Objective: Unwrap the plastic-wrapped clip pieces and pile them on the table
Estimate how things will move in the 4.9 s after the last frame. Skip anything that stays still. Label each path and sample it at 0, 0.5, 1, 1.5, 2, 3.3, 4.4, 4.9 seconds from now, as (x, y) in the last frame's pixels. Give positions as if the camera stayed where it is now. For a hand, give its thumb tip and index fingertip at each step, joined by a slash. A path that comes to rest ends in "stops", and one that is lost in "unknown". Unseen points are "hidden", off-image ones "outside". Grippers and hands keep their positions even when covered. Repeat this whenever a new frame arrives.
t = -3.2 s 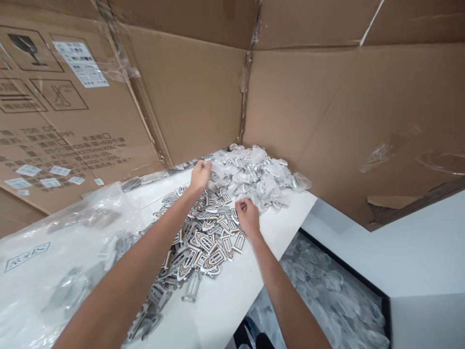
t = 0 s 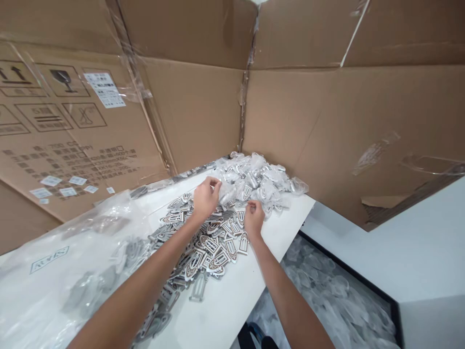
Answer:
clear plastic wrapper: (226, 191) (221, 191) (216, 191) (274, 219) hidden hidden hidden hidden
clear plastic wrapper: hidden hidden hidden hidden (243, 209) (318, 263) hidden hidden
clear plastic wrapper: hidden hidden hidden hidden hidden hidden (234, 211) (223, 192)
left hand: (223, 188)/(224, 190) (217, 199)/(220, 197) (211, 186)/(210, 194) (265, 208)/(265, 212) (240, 216)/(243, 200) (256, 218)/(256, 221) (242, 206)/(234, 208) (228, 186)/(225, 190)

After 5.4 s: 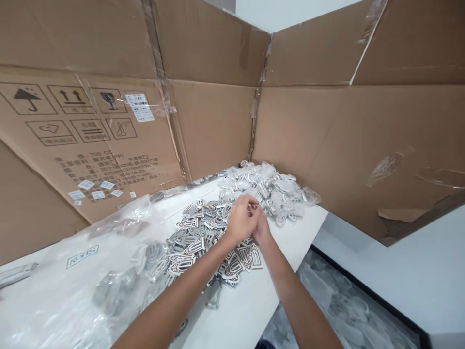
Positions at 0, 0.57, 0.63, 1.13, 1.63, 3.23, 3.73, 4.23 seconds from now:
clear plastic wrapper: hidden (244, 213) (243, 212) (262, 205) (306, 249) stops
clear plastic wrapper: hidden hidden hidden hidden hidden (229, 190) (273, 228) (338, 283)
left hand: (257, 209)/(260, 205) (239, 206)/(242, 209) (238, 202)/(241, 205) (257, 198)/(261, 199) (260, 229)/(260, 234) (233, 188)/(233, 189) unknown
right hand: (250, 209)/(251, 209) (248, 210)/(249, 199) (249, 208)/(249, 199) (245, 212)/(243, 211) unknown

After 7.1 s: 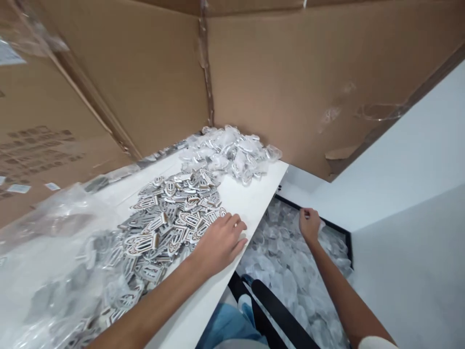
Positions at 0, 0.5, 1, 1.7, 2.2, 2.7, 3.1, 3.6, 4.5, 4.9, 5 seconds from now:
white and gold arched clip: hidden hidden (273, 252) (275, 268) (274, 260) (282, 260) (342, 284) (203, 217) hidden hidden hidden
clear plastic wrapper: hidden hidden hidden hidden hidden hidden hidden hidden (194, 170) (150, 184) (150, 188)
left hand: (247, 239)/(247, 234) (251, 245)/(251, 231) (255, 245)/(250, 231) (253, 244)/(248, 230) (255, 242)/(250, 230) (254, 244)/(252, 230) (257, 247)/(251, 234) (238, 259)/(236, 269) (192, 222)/(194, 224) (143, 190)/(148, 192) (144, 193)/(149, 198)

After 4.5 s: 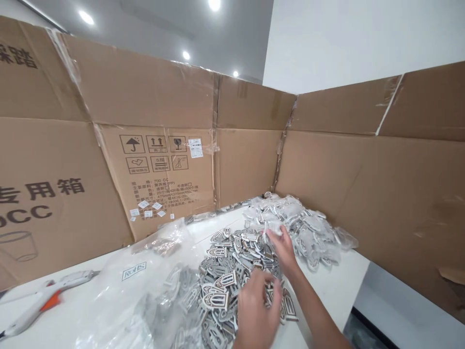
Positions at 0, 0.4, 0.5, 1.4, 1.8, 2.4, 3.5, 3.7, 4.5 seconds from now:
clear plastic wrapper: (273, 229) (247, 233) (246, 236) (223, 241) (223, 247) (372, 321) hidden hidden hidden
clear plastic wrapper: hidden hidden hidden hidden (287, 234) (276, 235) (238, 245) (238, 239) (365, 306)
white and gold arched clip: hidden hidden hidden hidden (287, 234) (277, 236) hidden hidden hidden
left hand: (274, 284)/(274, 287) (245, 237)/(243, 238) (245, 240)/(242, 244) (222, 231)/(220, 236) (218, 226)/(215, 232) (318, 307)/(321, 305) (235, 232)/(235, 238) (232, 228)/(231, 234) (327, 297)/(326, 293)
right hand: (269, 231)/(268, 227) (246, 235)/(235, 228) (246, 239)/(235, 230) (277, 239)/(279, 235) (287, 233)/(284, 230) (278, 230)/(277, 227) (287, 232)/(285, 232) (295, 236)/(300, 228) (270, 233)/(270, 227)

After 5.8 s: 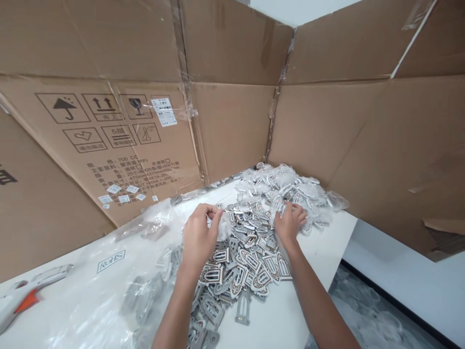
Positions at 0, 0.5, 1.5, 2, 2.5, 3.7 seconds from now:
clear plastic wrapper: (223, 227) (226, 240) (225, 231) (213, 226) (246, 215) hidden
white and gold arched clip: (224, 231) (227, 248) hidden hidden hidden hidden
plastic-wrapped arched clip: hidden hidden (277, 207) (274, 211) (278, 220) (244, 219)
left hand: (222, 211)/(219, 219) (212, 224)/(213, 227) (220, 212)/(216, 216) (201, 204)/(197, 211) (253, 224)/(253, 229) (236, 216)/(237, 215)
right hand: (280, 213)/(283, 204) (294, 214)/(290, 205) (280, 205)/(275, 204) (279, 203)/(273, 206) (281, 201)/(273, 205) (254, 211)/(251, 208)

